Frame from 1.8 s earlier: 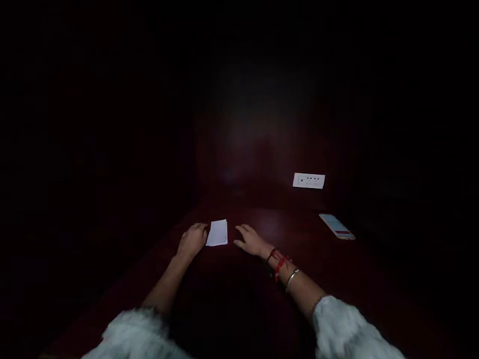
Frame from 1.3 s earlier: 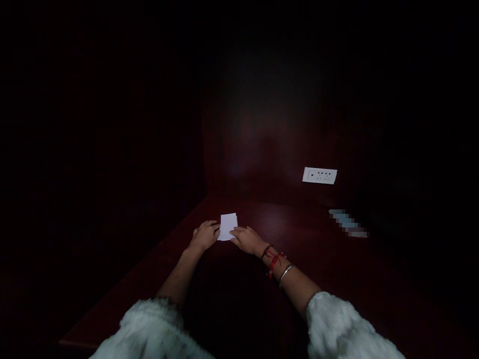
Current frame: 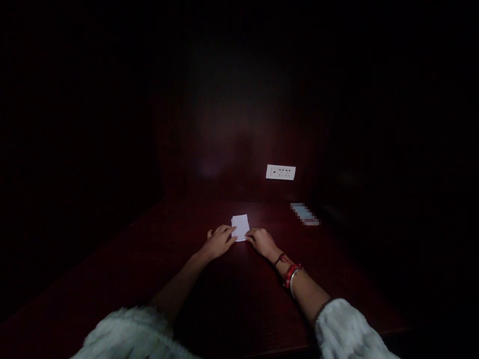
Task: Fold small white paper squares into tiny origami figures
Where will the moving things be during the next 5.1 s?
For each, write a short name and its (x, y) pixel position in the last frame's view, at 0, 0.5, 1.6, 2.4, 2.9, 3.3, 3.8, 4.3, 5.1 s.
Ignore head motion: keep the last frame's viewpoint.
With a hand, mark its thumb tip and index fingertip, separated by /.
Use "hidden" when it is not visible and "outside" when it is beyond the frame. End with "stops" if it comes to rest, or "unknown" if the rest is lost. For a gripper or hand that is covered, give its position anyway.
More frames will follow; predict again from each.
stack of white paper slips: (239, 228) (241, 233) (228, 222) stops
single white paper slip: hidden (241, 225) (252, 262) (256, 248) (257, 250) (257, 253) (258, 256) (259, 260) (261, 261)
left hand: (236, 236)/(237, 228) (237, 241)/(236, 225) (250, 246)/(255, 238) (249, 252)/(245, 230) (249, 251)/(245, 229) (248, 254)/(245, 234) (247, 252)/(246, 238) (239, 243)/(240, 244) (239, 247)/(242, 249)
right hand: (248, 238)/(245, 238) (251, 230)/(248, 232) (261, 243)/(256, 239) (263, 244)/(257, 238) (263, 243)/(252, 232) (260, 245)/(248, 242) (261, 246)/(248, 245) (261, 248)/(248, 248) (262, 249)/(250, 252)

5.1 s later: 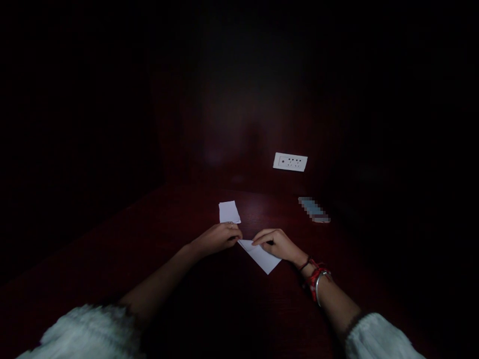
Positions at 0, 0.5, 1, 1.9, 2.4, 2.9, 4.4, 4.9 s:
left hand: (239, 239)/(243, 241) (236, 240)/(242, 244) (238, 240)/(243, 238) (240, 246)/(244, 249) (243, 242)/(242, 242) (243, 230)/(244, 228) (247, 238)/(247, 230) (248, 235)/(248, 226)
right hand: (265, 244)/(252, 246) (265, 245)/(252, 248) (264, 245)/(253, 248) (265, 245)/(256, 250) (263, 246)/(254, 246) (259, 241)/(260, 235) (256, 240)/(255, 240) (254, 241)/(253, 235)

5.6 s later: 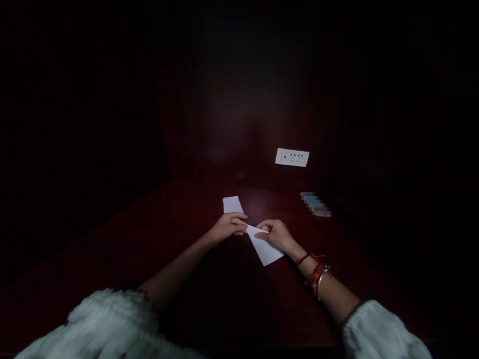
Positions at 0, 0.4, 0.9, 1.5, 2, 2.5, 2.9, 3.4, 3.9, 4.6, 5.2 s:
single white paper slip: (265, 247) (264, 247) (264, 246) (265, 246) (263, 250) (264, 253) (258, 241) (265, 252) (269, 252) (252, 242) (253, 246)
left hand: (249, 228)/(250, 219) (249, 227)/(251, 218) (250, 226)/(251, 217) (250, 224)/(248, 217) (250, 226)/(246, 221) (253, 227)/(251, 222) (241, 217)/(234, 214) (251, 227)/(247, 223) (249, 224)/(247, 223) (251, 228)/(250, 219) (250, 242)/(258, 241)
right hand: (256, 236)/(256, 230) (256, 236)/(256, 231) (256, 236)/(256, 232) (257, 227)/(256, 231) (258, 228)/(254, 231) (259, 229)/(256, 231) (268, 229)/(268, 231) (260, 228)/(256, 230) (261, 228)/(258, 230) (263, 224)/(263, 224) (266, 228)/(262, 227)

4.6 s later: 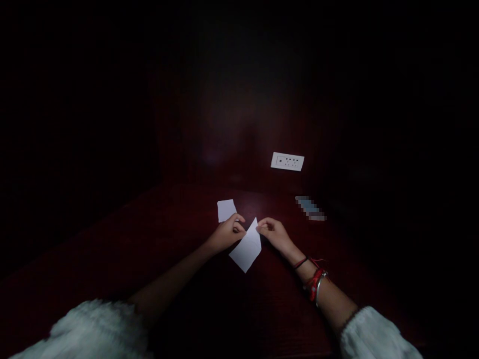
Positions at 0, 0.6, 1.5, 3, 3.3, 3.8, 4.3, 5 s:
left hand: (246, 233)/(245, 224) (244, 248)/(253, 247) (242, 243)/(248, 243) (240, 245)/(252, 243) (238, 246)/(252, 242) (238, 248)/(254, 242) (239, 248)/(251, 240) (236, 248)/(247, 242)
right hand: (258, 229)/(258, 229) (261, 233)/(257, 232) (258, 245)/(250, 249) (257, 247)/(251, 250) (259, 248)/(251, 249) (257, 243)/(249, 240) (256, 243)/(251, 242) (268, 242)/(261, 246)

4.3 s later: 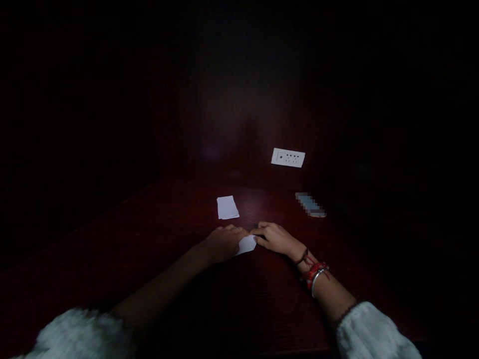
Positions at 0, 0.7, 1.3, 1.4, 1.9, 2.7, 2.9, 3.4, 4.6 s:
single white paper slip: (246, 244) (246, 242) (247, 248) (244, 246) (243, 242) (249, 236) (247, 239) (254, 231) (254, 240)
left hand: (239, 244)/(251, 236) (236, 244)/(246, 238) (246, 236)/(248, 232) (246, 229)/(247, 232) (244, 225)/(246, 228) (236, 218)/(239, 219) (246, 225)/(250, 223) (242, 227)/(249, 211) (245, 240)/(251, 239)
right hand: (256, 239)/(251, 238) (268, 239)/(261, 242) (254, 237)/(255, 233) (255, 231)/(255, 231) (263, 229)/(261, 231) (264, 224)/(262, 225) (261, 227)/(258, 226) (262, 224)/(258, 222) (260, 238)/(254, 234)

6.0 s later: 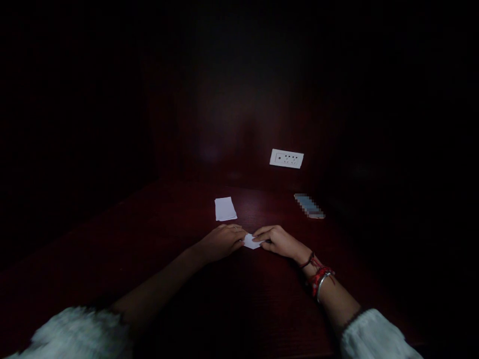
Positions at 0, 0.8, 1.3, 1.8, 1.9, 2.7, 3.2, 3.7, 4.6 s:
left hand: (245, 243)/(251, 240) (242, 246)/(251, 239) (242, 246)/(252, 239) (244, 246)/(253, 238) (243, 246)/(253, 238) (241, 245)/(250, 238) (248, 247)/(256, 245) (248, 252)/(259, 248) (249, 250)/(256, 249)
right hand: (263, 244)/(250, 243) (266, 249)/(256, 248) (262, 239)/(251, 235) (259, 240)/(252, 237) (260, 241)/(254, 238) (277, 240)/(273, 243) (262, 239)/(262, 229) (262, 239)/(260, 226) (261, 237)/(258, 231)

